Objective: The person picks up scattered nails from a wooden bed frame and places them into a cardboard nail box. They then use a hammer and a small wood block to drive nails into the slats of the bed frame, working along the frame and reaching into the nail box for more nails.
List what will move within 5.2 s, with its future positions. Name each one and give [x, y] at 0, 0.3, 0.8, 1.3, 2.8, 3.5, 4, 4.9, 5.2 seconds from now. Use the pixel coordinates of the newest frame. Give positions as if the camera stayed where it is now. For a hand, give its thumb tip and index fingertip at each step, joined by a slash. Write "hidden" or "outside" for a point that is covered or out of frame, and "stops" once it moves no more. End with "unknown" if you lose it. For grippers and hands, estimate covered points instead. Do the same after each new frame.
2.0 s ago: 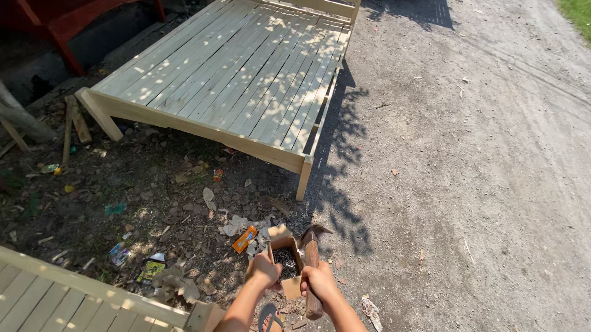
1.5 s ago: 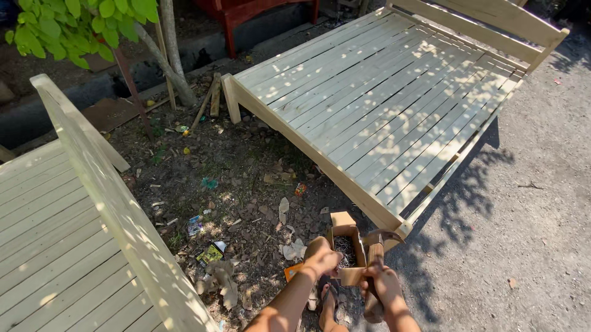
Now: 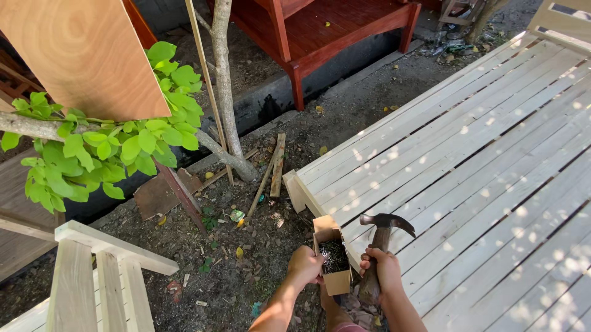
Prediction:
claw hammer with wooden handle: [380, 244] [338, 178] [305, 138] [311, 109] [412, 72] [455, 84] [464, 94] stops
open cardboard nail box: [332, 255] [300, 194] [280, 141] [289, 109] [410, 66] [470, 81] [482, 110] [510, 113] [510, 113]
left hand: [321, 256]/[319, 268] [294, 198]/[292, 206] [275, 145]/[273, 152] [283, 111]/[278, 117] [405, 68]/[398, 68] [465, 81]/[459, 81] [483, 107]/[479, 108] [491, 124]/[490, 129] [492, 127]/[491, 130]
right hand: [369, 248]/[368, 249] [330, 182]/[331, 182] [297, 142]/[297, 144] [303, 110]/[301, 111] [409, 66]/[407, 70] [454, 77]/[449, 80] [466, 89]/[461, 89] stops

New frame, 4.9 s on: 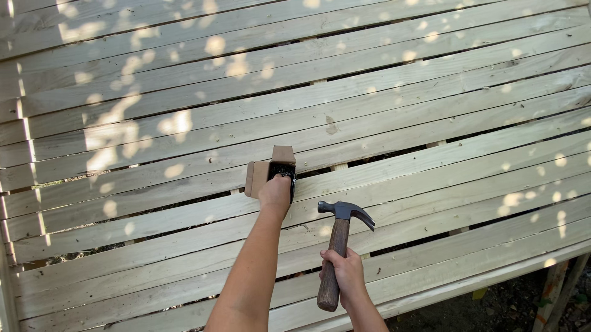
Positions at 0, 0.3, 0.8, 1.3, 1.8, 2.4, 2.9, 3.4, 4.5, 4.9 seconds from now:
claw hammer with wooden handle: [338, 243] [338, 243] [369, 276] [386, 307] [373, 310] outside outside outside stops
left hand: [282, 191]/[285, 186] [280, 188]/[280, 186] [301, 198]/[296, 200] [346, 274]/[344, 272] [337, 274]/[337, 272] [354, 278]/[353, 277] [365, 294]/[370, 291] [368, 305]/[364, 301] [362, 301]/[360, 301] [363, 301]/[360, 301]
right hand: [323, 251]/[327, 254] [324, 252]/[327, 255] [354, 281]/[354, 283] [370, 308]/[372, 308] [360, 311]/[363, 308] [343, 328]/[345, 328] [327, 328]/[328, 330] outside stops

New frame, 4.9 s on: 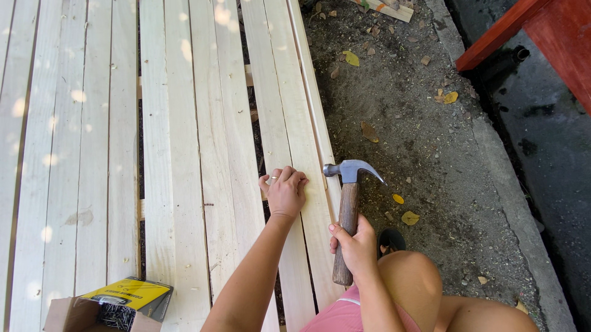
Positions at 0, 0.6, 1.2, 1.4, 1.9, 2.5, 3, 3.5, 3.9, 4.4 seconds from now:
claw hammer with wooden handle: [348, 211] [337, 210] [325, 210] [342, 206] [331, 202] [337, 193] [341, 192] [298, 219] [215, 215] [230, 224]
left hand: [304, 176]/[305, 180] [312, 177]/[308, 180] [314, 176]/[308, 177] [306, 187]/[291, 166] [302, 204]/[281, 181] [303, 202]/[281, 178] [298, 195]/[275, 169] [261, 218]/[256, 187] [108, 243]/[113, 232] [127, 246]/[131, 243]
right hand: [331, 226]/[336, 224] [325, 222]/[337, 218] [319, 221]/[329, 221] [329, 217]/[338, 214] [321, 211]/[330, 210] [324, 210]/[335, 206] [324, 200]/[331, 208] [284, 238]/[289, 234] [200, 237]/[206, 226] [219, 247]/[223, 237]

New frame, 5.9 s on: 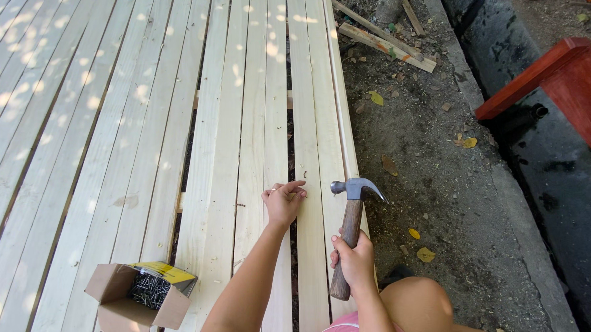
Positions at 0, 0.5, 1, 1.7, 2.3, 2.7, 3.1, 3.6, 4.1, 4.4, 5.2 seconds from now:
claw hammer with wooden handle: [351, 227] [349, 228] [353, 228] [343, 228] [333, 227] [330, 220] [329, 217] [348, 220] [344, 225] [327, 222] [328, 215]
left hand: [307, 188]/[307, 181] [305, 188]/[304, 184] [306, 190]/[305, 183] [310, 194]/[307, 176] [310, 192]/[305, 171] [310, 192]/[303, 170] [310, 191]/[303, 167] [288, 193]/[282, 175] [302, 211]/[277, 195] [303, 210]/[278, 194] [303, 206]/[278, 190]
right hand: [334, 237]/[338, 233] [331, 239]/[336, 235] [334, 239]/[340, 235] [327, 243]/[332, 241] [322, 245]/[329, 242] [319, 241]/[328, 233] [318, 239]/[328, 229] [334, 236]/[341, 233] [331, 241]/[339, 236] [320, 237]/[329, 228] [321, 232]/[329, 227]

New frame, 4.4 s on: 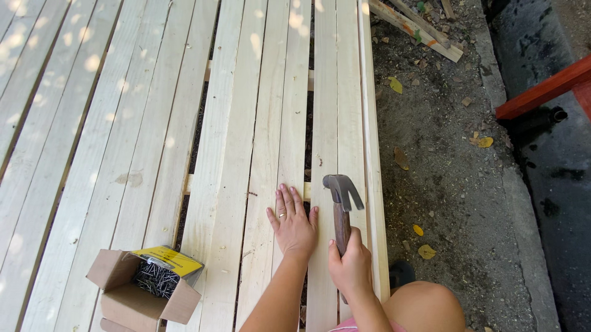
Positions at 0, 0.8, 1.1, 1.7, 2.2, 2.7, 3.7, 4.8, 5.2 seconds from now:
claw hammer with wooden handle: [342, 222] [343, 215] [349, 211] [322, 217] [242, 246] [282, 226] [350, 219] stops
right hand: [333, 238]/[343, 229] [334, 232]/[342, 227] [335, 227]/[344, 224] [302, 232]/[307, 231] [232, 269]/[238, 263] [268, 243]/[274, 243] [333, 232]/[339, 231] [325, 228]/[331, 225] [328, 228]/[334, 225]

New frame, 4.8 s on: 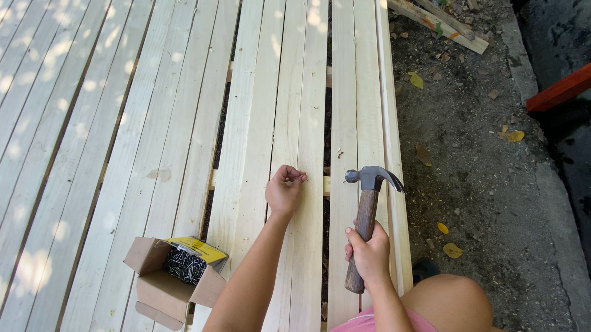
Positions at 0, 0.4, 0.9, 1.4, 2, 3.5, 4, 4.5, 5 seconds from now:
claw hammer with wooden handle: [366, 218] [370, 218] [370, 218] [367, 219] [326, 211] [338, 211] [341, 210] [345, 213] [347, 195]
left hand: [304, 176]/[298, 179] [302, 177]/[297, 179] [307, 178]/[302, 178] [307, 177]/[301, 177] [309, 177]/[300, 173] [294, 200]/[285, 178] [294, 202]/[286, 180] [299, 201]/[292, 180] [302, 197]/[297, 176]
right hand: [348, 229]/[353, 226] [351, 229]/[357, 225] [350, 229]/[357, 225] [349, 230]/[355, 226] [319, 223]/[326, 222] [326, 212]/[328, 217] [327, 217]/[329, 221] [333, 226]/[339, 229] [333, 214]/[346, 204]

